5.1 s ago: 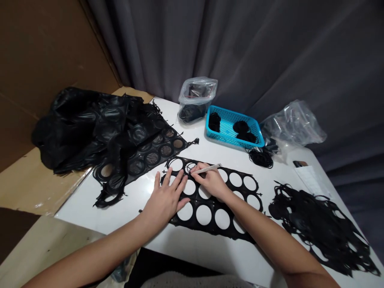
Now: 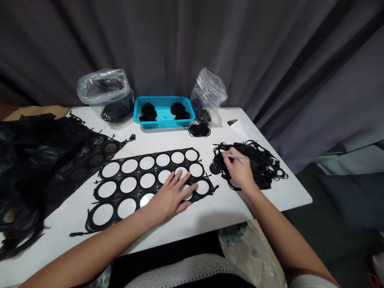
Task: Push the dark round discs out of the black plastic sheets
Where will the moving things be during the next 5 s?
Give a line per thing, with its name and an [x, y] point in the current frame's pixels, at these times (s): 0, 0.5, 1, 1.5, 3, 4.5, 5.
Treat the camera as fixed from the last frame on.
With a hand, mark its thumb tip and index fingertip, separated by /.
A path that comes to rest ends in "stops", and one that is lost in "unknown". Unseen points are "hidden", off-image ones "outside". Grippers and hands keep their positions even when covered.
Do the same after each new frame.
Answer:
white pen-shaped craft knife: [236, 156] [220, 192] [214, 207] [216, 176] [217, 157] [188, 195] [207, 126]
bunch of thin black rings: hidden [202, 189] [201, 189] [199, 177] [202, 160] [179, 176] [189, 139]
left hand: [189, 202]/[196, 186] [190, 215]/[201, 199] [189, 215]/[202, 198] [182, 225]/[191, 203] [176, 228]/[184, 206] [179, 221]/[182, 194] [177, 224]/[183, 198]
right hand: [224, 155]/[222, 157] [205, 195]/[206, 198] [203, 200]/[200, 202] [203, 178]/[203, 181] [204, 158]/[203, 161] [181, 185]/[178, 186] [195, 132]/[200, 135]

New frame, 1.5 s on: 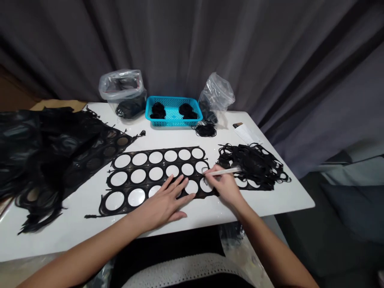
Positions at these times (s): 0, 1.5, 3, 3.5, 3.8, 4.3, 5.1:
white pen-shaped craft knife: [222, 172] [223, 154] [194, 188] [215, 125] [221, 120] [185, 167] [199, 147]
bunch of thin black rings: [205, 172] [209, 157] [186, 170] [196, 136] [206, 129] hidden hidden
bunch of thin black rings: hidden hidden hidden hidden hidden [169, 175] [185, 153]
left hand: [187, 215]/[197, 195] [181, 217]/[190, 198] [185, 212]/[188, 187] [183, 214]/[190, 191] [182, 220]/[190, 194] [170, 209]/[173, 190] [169, 210]/[173, 192]
right hand: [210, 173]/[209, 176] [211, 154]/[210, 158] [188, 178]/[185, 179] [203, 130]/[207, 133] [212, 124]/[215, 126] [172, 175]/[174, 178] [189, 153]/[189, 157]

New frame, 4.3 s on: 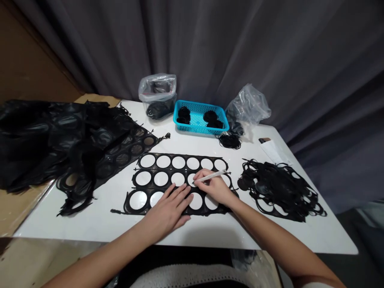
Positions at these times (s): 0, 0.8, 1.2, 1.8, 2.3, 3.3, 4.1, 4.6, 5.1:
white pen-shaped craft knife: [211, 176] [228, 157] [245, 162] [213, 206] [219, 185] [192, 215] [193, 181] [191, 188] [203, 149]
bunch of thin black rings: [193, 181] [211, 161] [226, 166] [193, 207] [209, 184] [175, 208] [176, 185] [176, 184] [190, 153]
left hand: [191, 216]/[195, 198] [190, 218]/[195, 200] [186, 232]/[196, 212] [183, 237]/[196, 218] [183, 235]/[195, 218] [170, 238]/[176, 219] [174, 214]/[174, 194] [173, 214]/[175, 195] [171, 215]/[171, 194]
right hand: [196, 181]/[199, 185] [215, 161]/[214, 165] [228, 161]/[229, 166] [199, 210]/[200, 216] [217, 186]/[213, 188] [178, 218]/[179, 224] [180, 187]/[180, 190] [178, 193]/[178, 197] [190, 154]/[192, 158]

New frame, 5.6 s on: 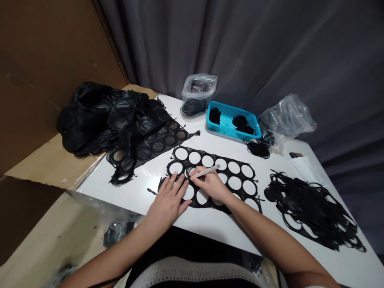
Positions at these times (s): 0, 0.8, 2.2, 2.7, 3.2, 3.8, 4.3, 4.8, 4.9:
white pen-shaped craft knife: [205, 171] [216, 146] [208, 145] [280, 141] [219, 165] [184, 190] [215, 164] [205, 197] [205, 197]
bunch of thin black rings: [190, 172] [200, 148] [191, 151] [261, 144] hidden hidden hidden hidden hidden
left hand: [190, 199]/[189, 182] [186, 198]/[184, 181] [178, 196]/[177, 182] [176, 191]/[177, 179] [166, 205]/[171, 198] [164, 213]/[170, 202] [167, 210]/[172, 201] [183, 217]/[188, 204] [182, 217]/[187, 204]
right hand: [193, 177]/[193, 179] [203, 148]/[203, 152] [195, 147]/[195, 152] [262, 138]/[269, 143] [202, 167]/[204, 173] [172, 198]/[172, 204] [200, 165]/[201, 170] [191, 199]/[194, 206] [191, 199]/[193, 206]

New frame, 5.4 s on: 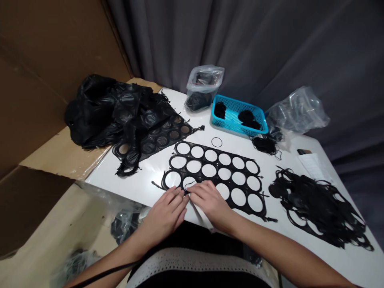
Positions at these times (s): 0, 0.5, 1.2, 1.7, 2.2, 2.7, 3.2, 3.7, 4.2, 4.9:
white pen-shaped craft knife: [201, 212] [261, 161] [248, 173] [266, 138] [230, 136] [291, 153] [274, 164] [274, 166] [293, 148] [280, 186]
black sheet with eighteen round holes: [216, 175] [216, 175] [216, 175] [216, 175] [216, 175] [216, 175] [216, 175] [216, 175] [216, 167] [214, 170]
single thin black ring: [217, 142] [217, 142] [217, 142] [217, 142] [222, 135] hidden hidden hidden hidden hidden
bunch of thin black rings: [190, 186] [237, 162] [224, 182] [262, 142] hidden hidden hidden hidden hidden hidden
bunch of thin black rings: hidden hidden hidden hidden hidden hidden hidden hidden [273, 152] [260, 179]
left hand: [185, 208]/[191, 198] [187, 202]/[193, 195] [198, 209]/[206, 199] [180, 146]/[182, 143] [178, 138]/[177, 138] [182, 133]/[181, 134] [246, 182]/[252, 170] [245, 182]/[252, 170] [245, 182]/[252, 170] [241, 194]/[253, 185]
right hand: [194, 195]/[190, 197] [240, 159]/[243, 165] [229, 174]/[231, 178] [256, 138]/[255, 141] [233, 138]/[230, 140] [274, 149]/[272, 153] [259, 163]/[258, 167] [259, 163]/[257, 166] [287, 151]/[283, 151] [261, 182]/[261, 187]

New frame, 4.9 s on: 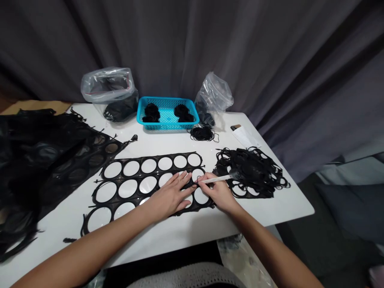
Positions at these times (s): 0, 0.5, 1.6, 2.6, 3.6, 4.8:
white pen-shaped craft knife: [215, 179] [204, 198] [220, 208] [204, 203] [213, 165] [199, 165]
bunch of thin black rings: [199, 179] [197, 178] [202, 199] [183, 203] [197, 169] [192, 163]
left hand: [189, 201]/[197, 187] [188, 201]/[197, 188] [188, 224]/[202, 210] [174, 236]/[185, 217] [177, 232]/[184, 208] [176, 216]/[181, 196]
right hand: [200, 182]/[202, 187] [198, 187]/[194, 187] [205, 206]/[205, 212] [189, 207]/[189, 212] [200, 168]/[200, 173] [195, 164]/[193, 168]

